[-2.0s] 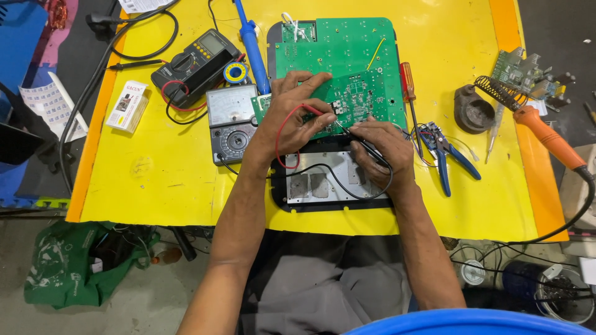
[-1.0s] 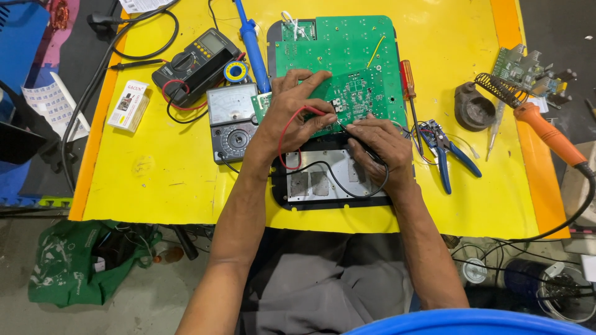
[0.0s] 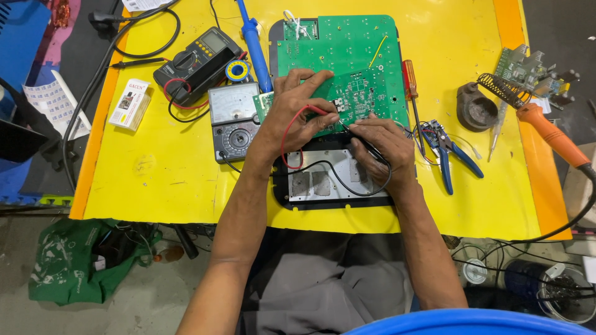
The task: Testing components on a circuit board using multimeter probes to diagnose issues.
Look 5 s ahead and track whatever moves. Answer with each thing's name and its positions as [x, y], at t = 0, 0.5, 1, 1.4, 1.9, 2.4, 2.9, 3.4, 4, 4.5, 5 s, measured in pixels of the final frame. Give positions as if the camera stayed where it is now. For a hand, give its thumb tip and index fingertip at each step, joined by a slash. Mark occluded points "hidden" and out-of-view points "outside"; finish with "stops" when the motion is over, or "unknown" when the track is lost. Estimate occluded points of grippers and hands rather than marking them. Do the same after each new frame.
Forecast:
narrow green circuit board: [324, 104] [324, 104] [324, 105] [324, 104] [323, 103] [323, 103] [327, 107] [335, 107] [344, 86] stops
red multimeter probe: [321, 112] [319, 110] [321, 115] [322, 116] [321, 116] [314, 106] [309, 103] [283, 85] [291, 70] [302, 73] [310, 91]
black multimeter probe: [365, 143] [373, 144] [372, 144] [372, 144] [371, 144] [373, 145] [401, 120] [409, 115] [410, 96] [385, 95] [377, 120]
left hand: [339, 118]/[339, 113] [339, 117]/[336, 114] [341, 120]/[338, 115] [341, 122]/[340, 117] [340, 122]/[340, 117] [334, 111]/[330, 110] [333, 104]/[332, 106] [313, 82]/[314, 82] [311, 61]/[313, 63] [322, 71]/[321, 73] [334, 87]/[334, 81]
right hand: [352, 138]/[350, 130] [357, 138]/[355, 129] [357, 139]/[354, 132] [357, 138]/[354, 133] [356, 138]/[353, 133] [356, 139]/[355, 132] [388, 113]/[397, 91] [381, 105]/[390, 96] [390, 84]/[404, 80] [376, 80]/[373, 60] [360, 104]/[364, 97]

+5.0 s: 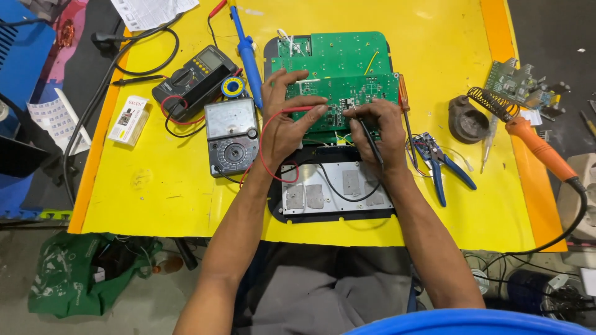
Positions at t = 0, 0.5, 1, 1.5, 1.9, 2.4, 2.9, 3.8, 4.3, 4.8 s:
red multimeter probe: [303, 109] [304, 113] [311, 111] [317, 117] stops
left hand: [325, 105]/[326, 99] [323, 108]/[324, 95] [323, 110]/[325, 98] [329, 115]/[332, 109] [328, 116]/[332, 112] [329, 117]/[331, 112] stops
right hand: [351, 121]/[355, 114] [356, 121]/[353, 112] [348, 124]/[350, 118] [345, 124]/[345, 121] [344, 123]/[345, 120] [343, 122]/[344, 120] [351, 117]/[351, 112] stops

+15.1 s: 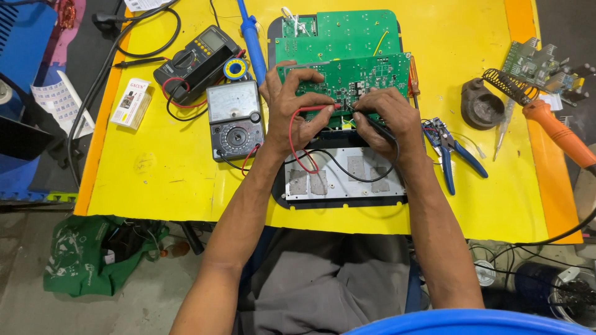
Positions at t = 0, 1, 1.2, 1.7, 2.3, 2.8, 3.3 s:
red multimeter probe: [319, 108] [319, 108] [314, 102] [308, 95] [317, 104] stops
left hand: [334, 107]/[332, 106] [332, 108]/[332, 105] [329, 103]/[330, 100] [322, 92]/[323, 91] [332, 104]/[332, 100] stops

